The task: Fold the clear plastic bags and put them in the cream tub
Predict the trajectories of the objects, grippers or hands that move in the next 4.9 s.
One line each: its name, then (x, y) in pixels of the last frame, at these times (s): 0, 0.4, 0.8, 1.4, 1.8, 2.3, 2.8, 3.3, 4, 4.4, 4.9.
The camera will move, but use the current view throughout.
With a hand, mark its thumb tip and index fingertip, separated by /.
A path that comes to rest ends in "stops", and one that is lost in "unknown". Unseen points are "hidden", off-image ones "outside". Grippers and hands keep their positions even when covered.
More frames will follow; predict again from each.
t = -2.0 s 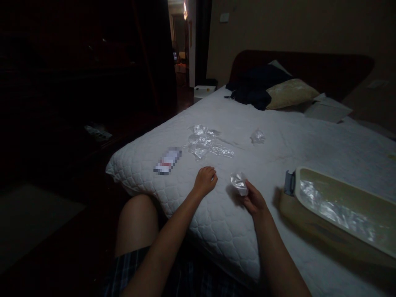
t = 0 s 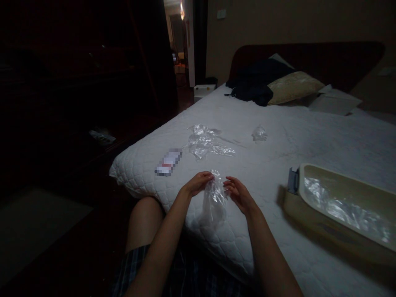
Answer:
clear plastic bag: (214, 199) (215, 204) (217, 204) (223, 202) (223, 204) (226, 203) (225, 207) (215, 208) (208, 200) (209, 192) (227, 197)
left hand: (214, 177)/(214, 179) (214, 178)/(214, 180) (215, 178)/(217, 181) (214, 179)/(213, 181) (213, 180)/(216, 178) (213, 186)/(210, 183) (210, 174)/(216, 180) (215, 183)/(217, 186) (202, 176)/(203, 177) (206, 172)/(208, 173) (204, 169)/(215, 179)
right hand: (233, 181)/(228, 178) (223, 188)/(223, 188) (222, 188)/(221, 189) (230, 185)/(232, 185) (230, 186)/(232, 185) (234, 184)/(236, 183) (233, 186)/(235, 181) (230, 184)/(228, 177) (234, 182)/(230, 176) (232, 187)/(228, 185) (241, 181)/(238, 179)

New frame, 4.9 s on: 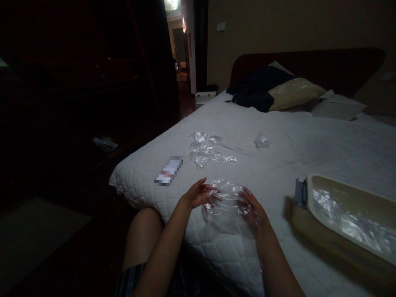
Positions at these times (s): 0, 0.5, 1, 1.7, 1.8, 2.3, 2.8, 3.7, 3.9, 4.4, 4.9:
clear plastic bag: (230, 210) (224, 209) (230, 213) (229, 209) (228, 210) (227, 201) (227, 201) (226, 204) (226, 206) stops
left hand: (205, 179)/(217, 190) (211, 182)/(218, 184) (213, 186)/(219, 184) (211, 186)/(213, 182) (210, 187)/(212, 181) (205, 183)/(201, 178) (227, 221)/(224, 221) (226, 215)/(224, 218) (225, 214)/(225, 223) (225, 215)/(224, 219) (208, 198)/(211, 193)
right hand: (244, 193)/(241, 190) (247, 189)/(238, 189) (244, 192)/(243, 191) (244, 193)/(244, 191) (244, 194)/(244, 192) (248, 197)/(249, 190) (249, 196)/(249, 191) (246, 197)/(246, 191) (247, 198)/(246, 191) (246, 198)/(247, 191) (251, 196)/(251, 191)

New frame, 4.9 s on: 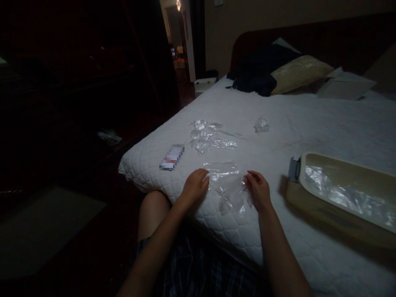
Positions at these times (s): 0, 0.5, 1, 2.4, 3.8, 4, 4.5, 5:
clear plastic bag: (226, 186) (230, 180) (226, 178) (220, 177) (219, 180) (220, 182) (215, 178) (215, 180)
left hand: (209, 178)/(211, 174) (217, 171)/(218, 163) (215, 170)/(214, 161) (226, 208)/(217, 214) (198, 191)/(202, 185) (197, 191)/(202, 186) (184, 186)/(188, 182) (176, 184)/(179, 181)
right hand: (248, 175)/(249, 172) (247, 168)/(246, 167) (243, 174)/(244, 170) (239, 189)/(238, 189) (250, 197)/(252, 195) (253, 196)/(253, 197) (195, 193)/(194, 191) (192, 191)/(192, 191)

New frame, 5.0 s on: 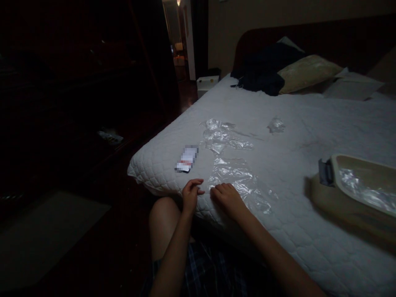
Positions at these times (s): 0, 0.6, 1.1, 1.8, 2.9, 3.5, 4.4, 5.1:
clear plastic bag: (239, 183) (241, 184) (242, 186) (240, 187) (243, 186) (243, 187) (244, 195) (242, 194)
left hand: (198, 187)/(200, 184) (203, 189)/(209, 184) (216, 184)/(218, 182) (216, 185)/(220, 185) (288, 203)/(286, 202) (273, 184)/(272, 185) (242, 180)/(243, 182) (266, 184)/(259, 183)
right hand: (215, 195)/(214, 195) (218, 191)/(215, 190) (229, 181)/(227, 181) (231, 180)/(229, 181) (297, 183)/(293, 179) (296, 183)/(292, 179) (270, 204)/(268, 204) (263, 193)/(258, 185)

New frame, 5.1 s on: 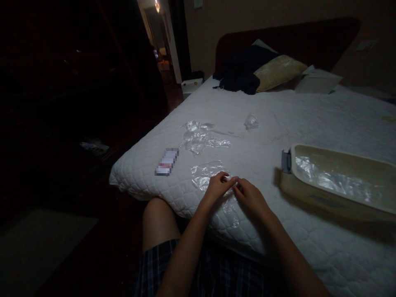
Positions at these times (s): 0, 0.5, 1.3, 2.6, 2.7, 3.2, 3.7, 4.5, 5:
clear plastic bag: (217, 190) (219, 190) (221, 193) (226, 195) (226, 196) (228, 196) (229, 199) (226, 201) (228, 199)
left hand: (235, 178)/(232, 178) (226, 183)/(229, 178) (229, 186)/(227, 187) (200, 174)/(200, 179) (202, 174)/(202, 177) (208, 175)/(207, 173) (207, 176)/(207, 174) (216, 185)/(216, 187) (203, 181)/(202, 185)
right hand: (235, 187)/(231, 180) (238, 184)/(236, 179) (244, 201)/(244, 197) (240, 172)/(240, 175) (235, 171)/(236, 175) (240, 174)/(239, 172) (241, 177)/(240, 175) (229, 182)/(229, 183) (249, 179)/(250, 182)

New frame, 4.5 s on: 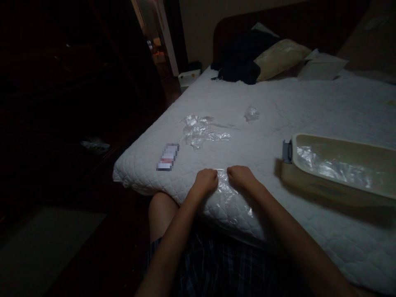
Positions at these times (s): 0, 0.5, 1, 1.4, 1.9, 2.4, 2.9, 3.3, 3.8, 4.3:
clear plastic bag: (227, 193) (230, 190) (231, 186) (230, 186) (231, 192) (232, 192) (231, 193) (227, 196) stops
left hand: (217, 177)/(218, 179) (204, 174)/(203, 178) (215, 169)/(212, 168) (215, 172)/(212, 167) (214, 175)/(212, 172) (205, 181)/(214, 180) (216, 181)/(217, 182) (220, 183)/(219, 184) (209, 180)/(211, 183) (210, 184)/(207, 184)
right hand: (230, 174)/(230, 176) (250, 170)/(251, 174) (245, 171)/(247, 173) (246, 174)/(246, 170) (245, 175)/(246, 175) (250, 178)/(247, 177) (243, 180)/(241, 178) (228, 180)/(227, 182) (246, 178)/(243, 182) (243, 181)/(245, 182)

